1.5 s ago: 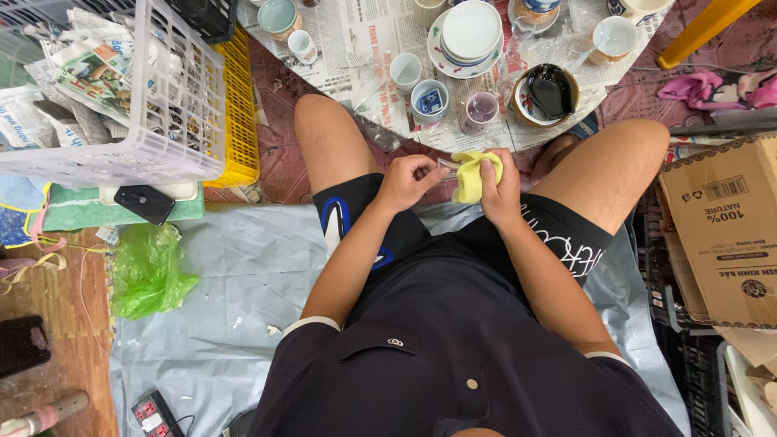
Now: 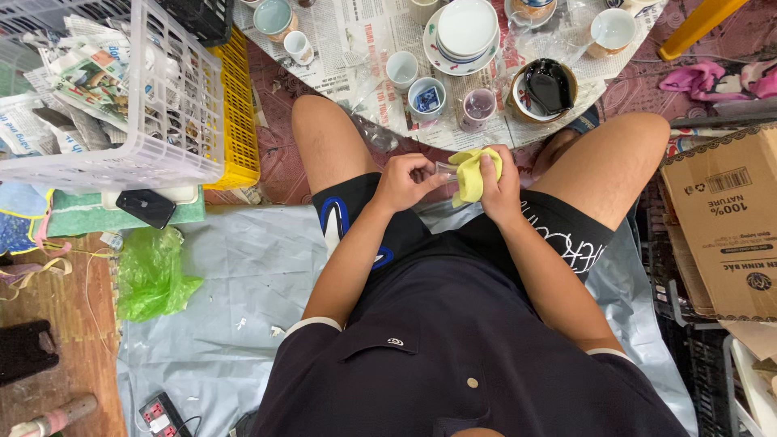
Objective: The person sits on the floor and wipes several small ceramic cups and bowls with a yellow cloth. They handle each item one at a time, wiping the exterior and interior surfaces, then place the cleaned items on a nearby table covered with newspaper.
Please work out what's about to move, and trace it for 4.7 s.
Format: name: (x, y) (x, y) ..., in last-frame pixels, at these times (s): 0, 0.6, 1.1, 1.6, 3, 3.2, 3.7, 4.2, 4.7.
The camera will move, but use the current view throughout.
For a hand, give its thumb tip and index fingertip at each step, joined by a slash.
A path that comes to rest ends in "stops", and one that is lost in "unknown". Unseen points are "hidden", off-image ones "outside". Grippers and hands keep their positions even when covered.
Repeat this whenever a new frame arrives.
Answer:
yellow cloth: (471, 175) (463, 178) (438, 201) (436, 182) (412, 131) (413, 125) (414, 124) (459, 90) (441, 143)
small clear glass: (446, 174) (434, 171) (433, 168) (413, 149) outside outside outside outside hidden
small white ceramic cup: (403, 69) (403, 69) (403, 69) (403, 69) (403, 69) (403, 69) (400, 54) (387, 97) (405, 160)
left hand: (445, 178)/(432, 175) (442, 188)/(443, 158) (441, 175)/(443, 156) (402, 143)/(407, 119) outside outside (398, 59)/(403, 15) (381, 82)/(399, 60) (398, 156)/(416, 141)
right hand: (485, 156)/(480, 156) (477, 163)/(470, 161) (438, 189)/(436, 173) (458, 171)/(445, 166) (427, 125)/(419, 118) (430, 116)/(421, 111) (431, 116)/(421, 112) (508, 87)/(494, 67) (472, 151)/(468, 130)

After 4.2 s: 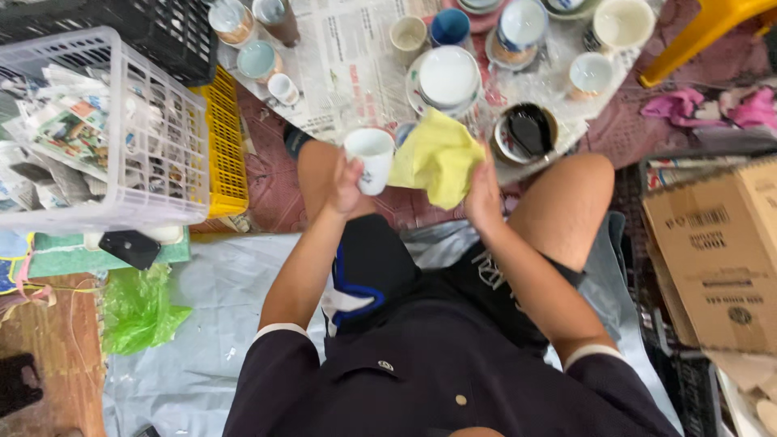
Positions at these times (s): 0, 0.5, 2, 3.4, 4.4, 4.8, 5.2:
yellow cloth: (437, 158) (419, 210) (403, 212) (376, 210) (385, 220) (379, 230) (387, 232)
small white ceramic cup: (369, 159) (390, 213) (398, 232) (404, 244) (414, 246) (411, 245) (408, 245)
left hand: (359, 158)/(378, 130) (380, 217)/(399, 198) (410, 245)/(401, 220) (381, 218)/(392, 203) (402, 232)/(404, 222) (383, 207)/(391, 201) (395, 223)/(394, 209)
right hand: (482, 159)/(470, 135) (449, 219)/(446, 198) (429, 246)/(423, 245) (427, 246)/(416, 231) (426, 237)/(430, 230) (418, 255)/(420, 251) (412, 245)/(412, 231)

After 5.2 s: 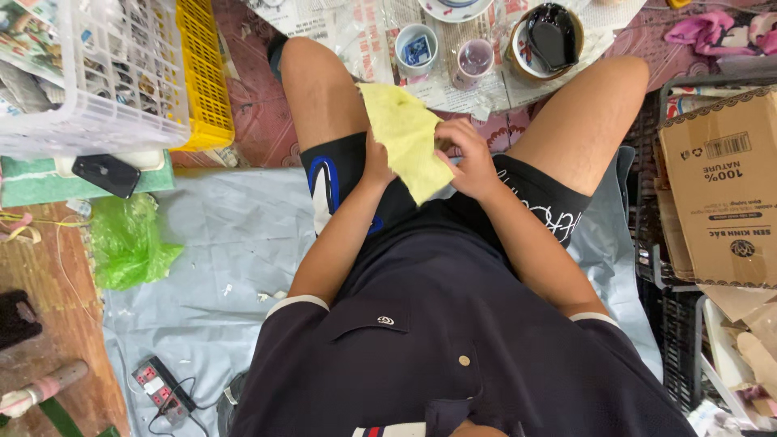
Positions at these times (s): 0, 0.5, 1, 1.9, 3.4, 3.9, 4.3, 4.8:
yellow cloth: (407, 137) (437, 138) (453, 133) (448, 138) (433, 141) (445, 138) stops
small white ceramic cup: (426, 158) (422, 157) (425, 148) (414, 129) (404, 130) (414, 141) (407, 125) hidden
left hand: (412, 133)/(412, 116) (416, 131)/(423, 120) (424, 143)/(429, 126) (428, 131)/(431, 128) (419, 128)/(424, 130) (422, 149)/(427, 118) (408, 126)/(425, 125) (420, 134)/(427, 113)
right hand: (434, 152)/(434, 136) (431, 172)/(419, 153) (437, 155)/(424, 150) (440, 168)/(425, 145) (432, 173)/(419, 154) (441, 164)/(426, 143) (431, 171)/(417, 150) (430, 169)/(420, 144)

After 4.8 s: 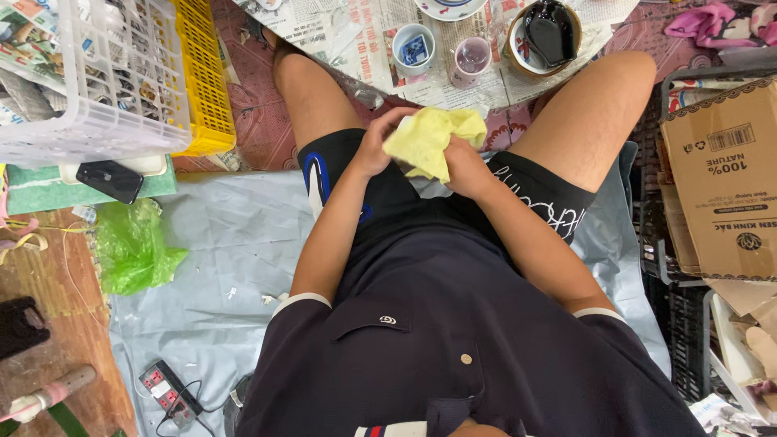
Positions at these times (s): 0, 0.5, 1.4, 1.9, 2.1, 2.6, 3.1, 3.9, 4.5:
yellow cloth: (433, 138) (428, 133) (427, 120) (406, 134) (417, 127) (434, 135) (432, 151) (445, 124) (442, 130)
left hand: (414, 135)/(421, 114) (405, 127)/(414, 116) (392, 115)/(403, 120) (387, 136)/(397, 127) (410, 149)/(410, 125) (428, 157)/(443, 144) (426, 158)/(438, 144) (439, 166)/(433, 136) (377, 120)/(373, 106)
right hand: (426, 169)/(415, 145) (429, 158)/(417, 143) (432, 150)/(429, 130) (425, 155)/(441, 124) (421, 162)/(458, 113) (447, 167)/(435, 127) (454, 176)/(446, 125) (444, 149)/(460, 104) (444, 143)/(463, 101)

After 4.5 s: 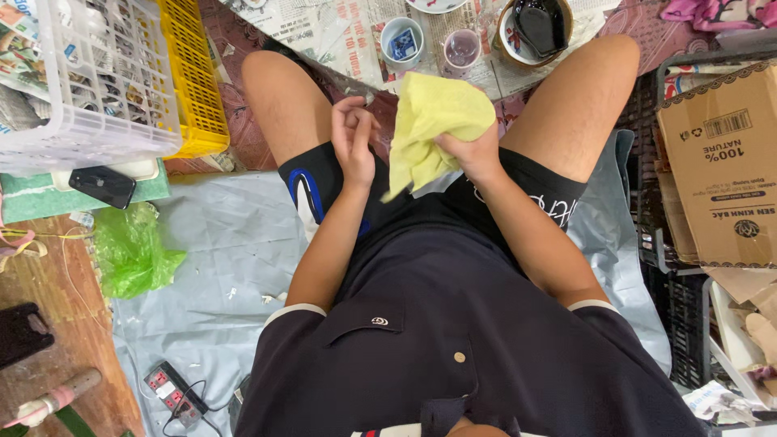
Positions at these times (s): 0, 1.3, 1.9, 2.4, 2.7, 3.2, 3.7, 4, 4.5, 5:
yellow cloth: (435, 124) (434, 135) (442, 140) (445, 145) (435, 150) (425, 128) (431, 136) (427, 147) (418, 159) (446, 132)
left hand: (367, 114)/(364, 100) (392, 120)/(397, 110) (393, 126)/(393, 113) (395, 131)/(396, 122) (376, 115)/(382, 107) (383, 124)/(382, 118) (401, 149)/(405, 143) (405, 134)/(406, 114) (394, 126)/(396, 119) (411, 146)/(421, 127)
right hand: (436, 137)/(455, 93) (478, 119)/(449, 101) (460, 148)/(443, 108) (482, 133)/(442, 111) (475, 126)/(445, 106) (431, 136)/(428, 109) (423, 147)/(422, 114) (419, 160)/(425, 113) (409, 168)/(412, 125) (468, 111)/(438, 105)

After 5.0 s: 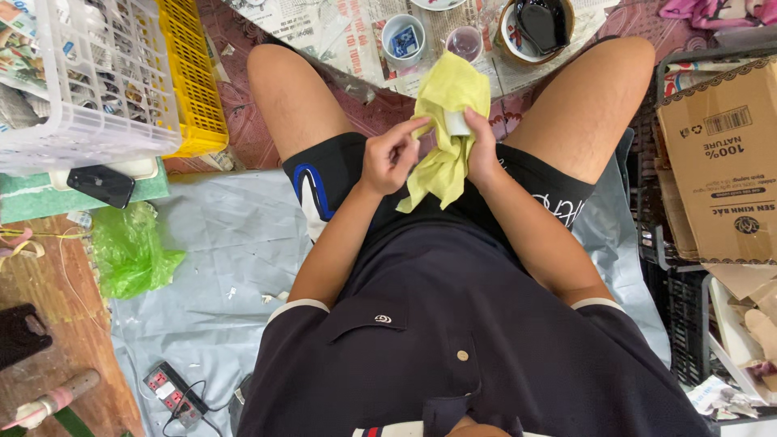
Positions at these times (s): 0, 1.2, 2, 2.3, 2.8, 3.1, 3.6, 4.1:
yellow cloth: (447, 131) (426, 145) (427, 146) (422, 161) (410, 144) (412, 148) (393, 121) (422, 139)
small white ceramic cup: (456, 123) (437, 149) (425, 147) (410, 140) (374, 121) (384, 121) (396, 129) (409, 137)
left hand: (413, 145)/(422, 126) (430, 155)/(426, 140) (427, 155)/(419, 150) (407, 143)/(410, 143) (383, 121)/(386, 118) (401, 128)/(405, 122) (395, 134)/(411, 136) (415, 151)/(408, 162)
right hand: (469, 110)/(439, 104) (450, 110)/(424, 132) (447, 113)/(425, 129) (439, 120)/(423, 130) (456, 133)/(423, 115) (440, 160)/(442, 124) (408, 162)/(403, 113) (415, 172)/(412, 133)

